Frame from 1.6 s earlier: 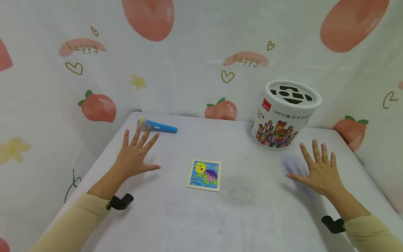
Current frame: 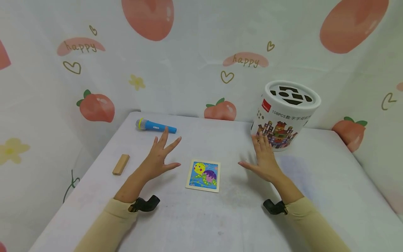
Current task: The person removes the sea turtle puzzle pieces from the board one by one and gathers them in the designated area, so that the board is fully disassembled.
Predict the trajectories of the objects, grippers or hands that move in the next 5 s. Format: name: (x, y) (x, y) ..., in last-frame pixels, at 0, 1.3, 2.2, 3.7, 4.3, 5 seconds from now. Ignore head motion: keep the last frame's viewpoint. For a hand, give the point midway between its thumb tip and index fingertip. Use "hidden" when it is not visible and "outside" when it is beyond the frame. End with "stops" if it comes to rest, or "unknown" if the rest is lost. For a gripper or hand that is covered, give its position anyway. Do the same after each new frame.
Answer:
left hand: (178, 152) (190, 163) (195, 184) stops
right hand: (245, 149) (216, 149) (197, 159) (193, 166) (195, 164) (195, 163)

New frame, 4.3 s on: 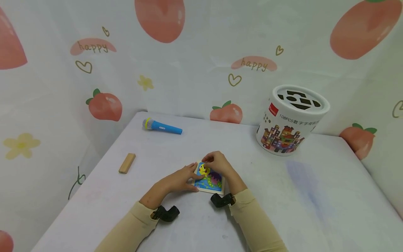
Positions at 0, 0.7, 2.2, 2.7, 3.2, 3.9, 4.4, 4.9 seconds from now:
blue and yellow corner puzzle piece: (202, 167) (203, 167) (231, 166) (238, 169) stops
right hand: (201, 165) (200, 165) (231, 163) (237, 166) (239, 167) stops

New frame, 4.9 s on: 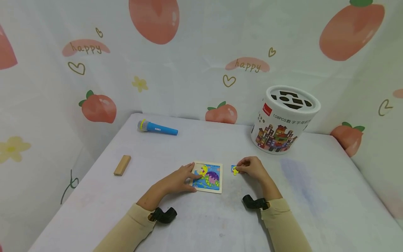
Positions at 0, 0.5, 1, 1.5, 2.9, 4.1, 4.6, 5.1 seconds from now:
yellow and blue edge puzzle piece: (207, 168) (207, 168) (207, 168) (206, 168) (205, 168) (206, 167) (212, 165) (220, 167)
right hand: (235, 168) (229, 164) (210, 165) (204, 167) (205, 167) (206, 165) (212, 164) (220, 165)

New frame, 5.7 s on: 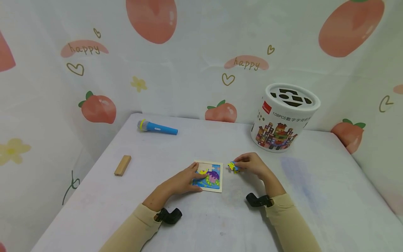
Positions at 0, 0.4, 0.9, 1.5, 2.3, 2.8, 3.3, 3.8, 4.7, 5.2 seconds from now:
yellow and blue edge puzzle piece: (233, 167) (240, 167) (248, 167) (250, 169) stops
right hand: (233, 164) (240, 164) (248, 164) (250, 167) (252, 168) (251, 171) (250, 171) (247, 164) (218, 164) (212, 167)

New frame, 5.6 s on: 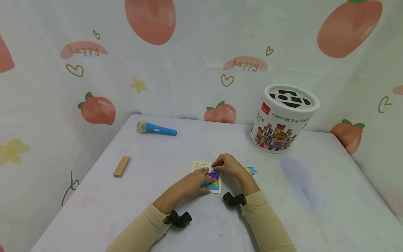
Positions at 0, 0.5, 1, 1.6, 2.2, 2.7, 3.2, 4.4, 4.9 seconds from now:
blue corner puzzle piece with purple tab: (215, 169) (215, 169) (215, 169) (216, 167) (216, 167) (223, 166) (237, 165) (264, 169) (266, 172)
right hand: (211, 168) (212, 167) (212, 168) (213, 167) (214, 166) (222, 165) (237, 163) (264, 166) (266, 169)

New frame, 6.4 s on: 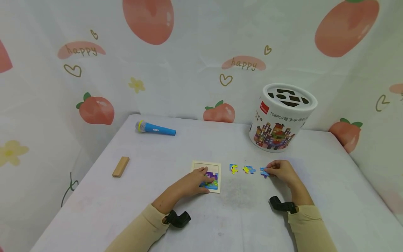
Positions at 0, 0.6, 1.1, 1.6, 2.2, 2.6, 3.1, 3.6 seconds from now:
right hand: (265, 170) (265, 170) (265, 171) (265, 169) (248, 166) (229, 166) (210, 168) (198, 173)

